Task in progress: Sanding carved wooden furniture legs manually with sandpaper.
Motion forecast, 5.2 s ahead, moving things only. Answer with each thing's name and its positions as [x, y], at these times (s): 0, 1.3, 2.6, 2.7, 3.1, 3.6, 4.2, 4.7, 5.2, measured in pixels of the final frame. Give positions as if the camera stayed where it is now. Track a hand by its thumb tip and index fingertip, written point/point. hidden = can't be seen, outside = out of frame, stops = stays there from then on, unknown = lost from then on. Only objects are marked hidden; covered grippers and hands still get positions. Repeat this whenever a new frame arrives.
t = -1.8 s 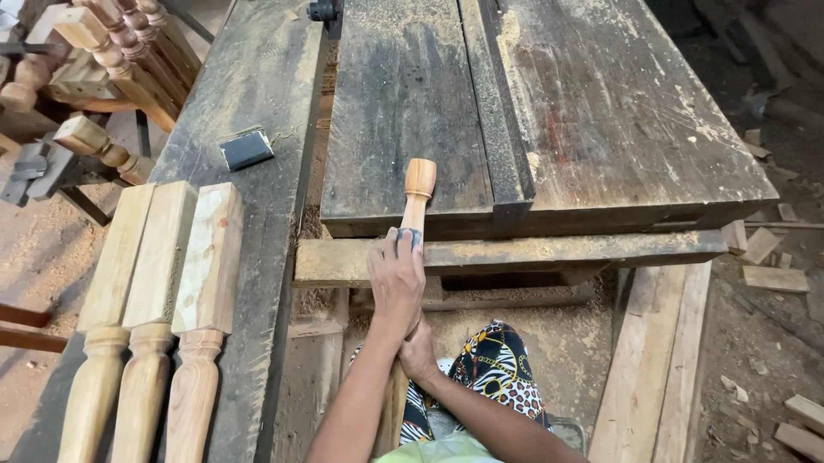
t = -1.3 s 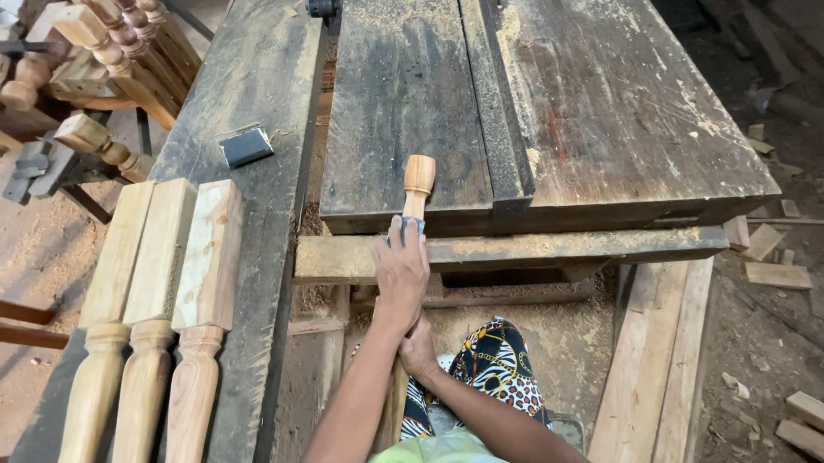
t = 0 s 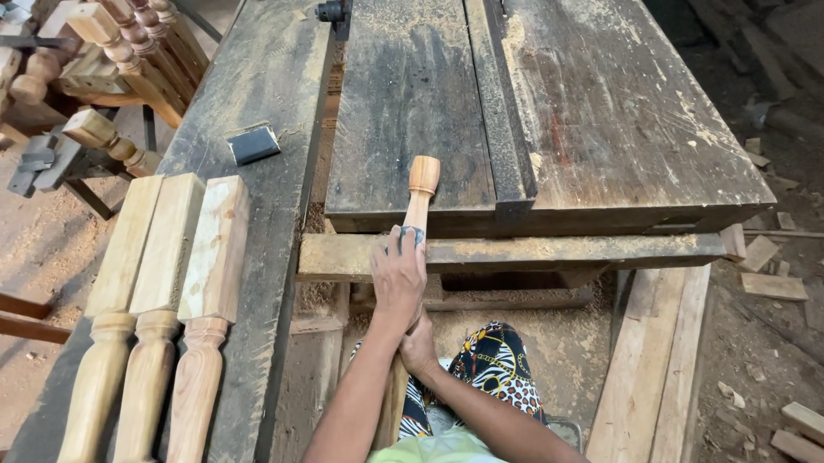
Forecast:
small folded dark sandpaper: [412, 237] [415, 219] [418, 219] [417, 203] [415, 217] [411, 224] [411, 219] [411, 224] [409, 231]
left hand: [419, 246]/[412, 234] [422, 230]/[414, 217] [425, 230]/[417, 215] [423, 212]/[415, 199] [415, 224]/[412, 211] [412, 232]/[408, 218] [413, 225]/[407, 214] [414, 234]/[408, 218] [419, 242]/[411, 225]

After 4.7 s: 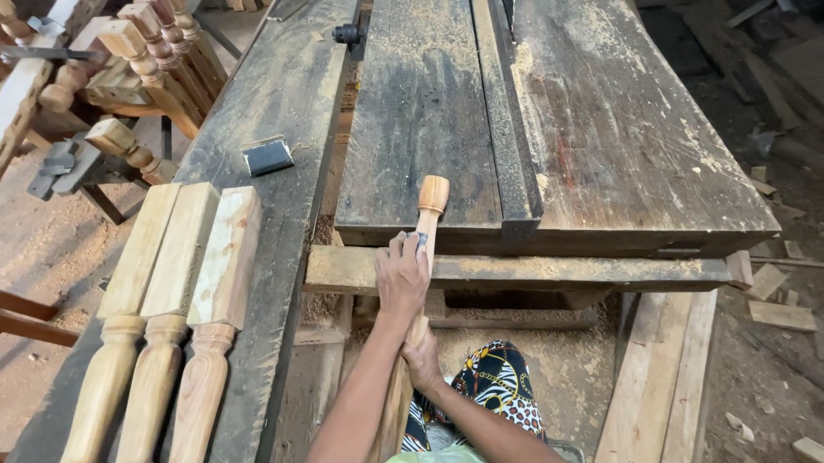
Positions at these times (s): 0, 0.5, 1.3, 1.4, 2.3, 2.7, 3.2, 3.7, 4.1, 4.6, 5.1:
small folded dark sandpaper: [418, 242] [416, 248] [422, 216] [421, 217] [419, 252] [408, 268] [412, 267] [406, 267] [400, 266] [406, 272] [422, 238]
left hand: [420, 252]/[416, 236] [425, 260]/[418, 243] [435, 224]/[426, 215] [432, 226]/[424, 218] [427, 262]/[419, 248] [413, 273]/[410, 263] [420, 275]/[411, 258] [416, 274]/[405, 257] [414, 274]/[402, 257] [417, 279]/[410, 258] [430, 247]/[427, 233]
right hand: [399, 340]/[398, 324] [398, 342]/[397, 320] [389, 340]/[394, 320] [390, 336]/[394, 317] [389, 336]/[399, 318] [393, 347]/[410, 335] [434, 328]/[445, 333] [421, 218]/[436, 178] [413, 210]/[439, 176] [438, 215]/[438, 180] [447, 264]/[454, 229]

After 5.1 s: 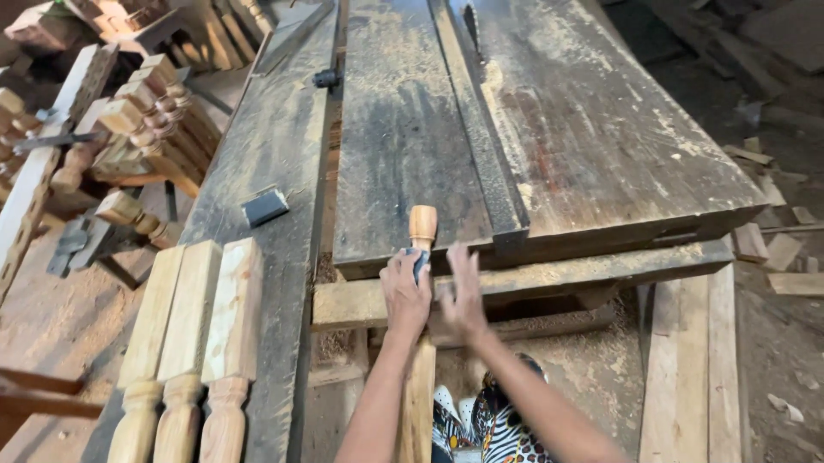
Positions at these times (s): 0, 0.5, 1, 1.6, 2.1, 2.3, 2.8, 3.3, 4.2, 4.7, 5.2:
turned wooden furniture leg: [424, 350] [423, 353] [420, 342] [415, 344] [421, 340] [414, 344] [415, 337] [410, 339] [422, 339] [414, 337] [424, 341]
small folded dark sandpaper: [417, 261] [419, 254] [409, 255] [418, 250] [413, 253] [416, 249] [400, 249] [420, 244] [421, 248] [403, 250] [423, 250]
left hand: [426, 269]/[421, 256] [429, 264]/[416, 248] [415, 258]/[408, 247] [430, 255]/[417, 243] [417, 258]/[406, 241] [429, 259]/[416, 238] [408, 252]/[405, 236] [427, 250]/[424, 234] [423, 255]/[414, 238] [406, 255]/[402, 241] [426, 259]/[416, 244]
right hand: [444, 283]/[446, 248] [396, 352]/[427, 313] [397, 353]/[408, 333] [395, 353]/[417, 320] [398, 342]/[417, 322] [396, 350]/[419, 322] [402, 356]/[407, 329] [389, 355]/[411, 313] [394, 353]/[420, 318] [408, 355]/[406, 330] [397, 365]/[428, 319]

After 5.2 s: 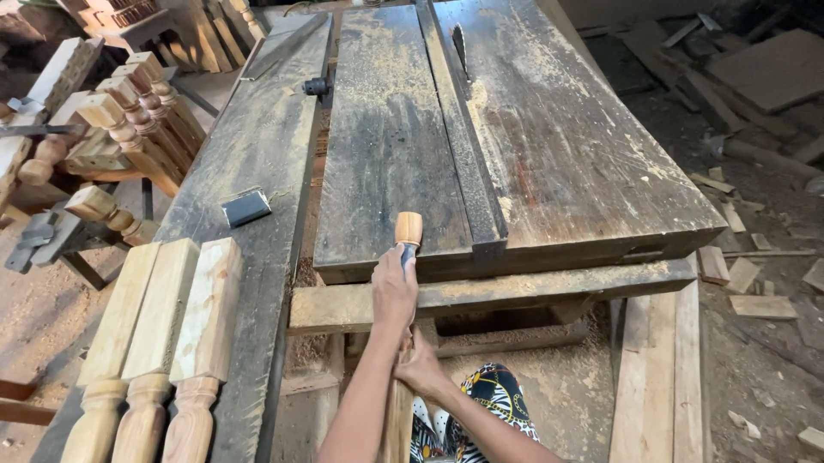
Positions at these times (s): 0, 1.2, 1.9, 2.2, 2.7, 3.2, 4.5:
right hand: [376, 368]/[408, 324] [394, 370]/[404, 328] [399, 368]/[395, 327] [395, 365]/[403, 332] [405, 371]/[396, 329] [391, 366]/[393, 328] [374, 366]/[372, 338]

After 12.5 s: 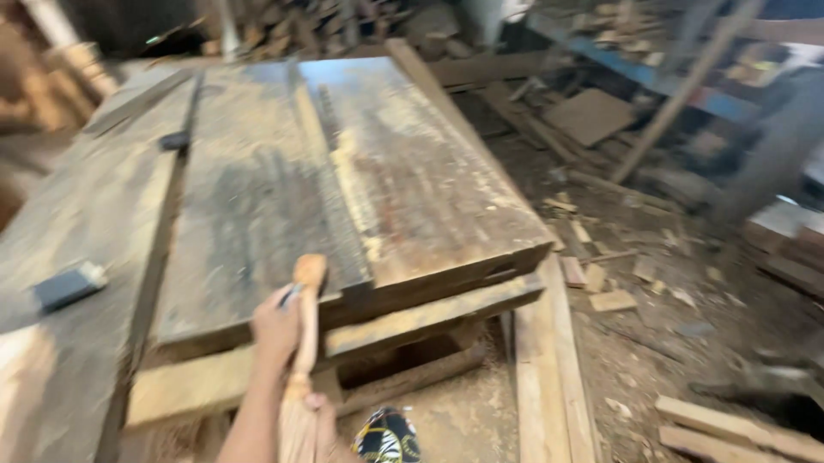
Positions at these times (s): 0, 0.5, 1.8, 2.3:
turned wooden furniture leg: [299, 390] [301, 409] hidden hidden
left hand: [292, 304]/[289, 291] [306, 305]/[295, 291] [288, 316]/[281, 302] [290, 318]/[274, 306]
right hand: [305, 403]/[274, 402] [288, 393]/[264, 412] unknown

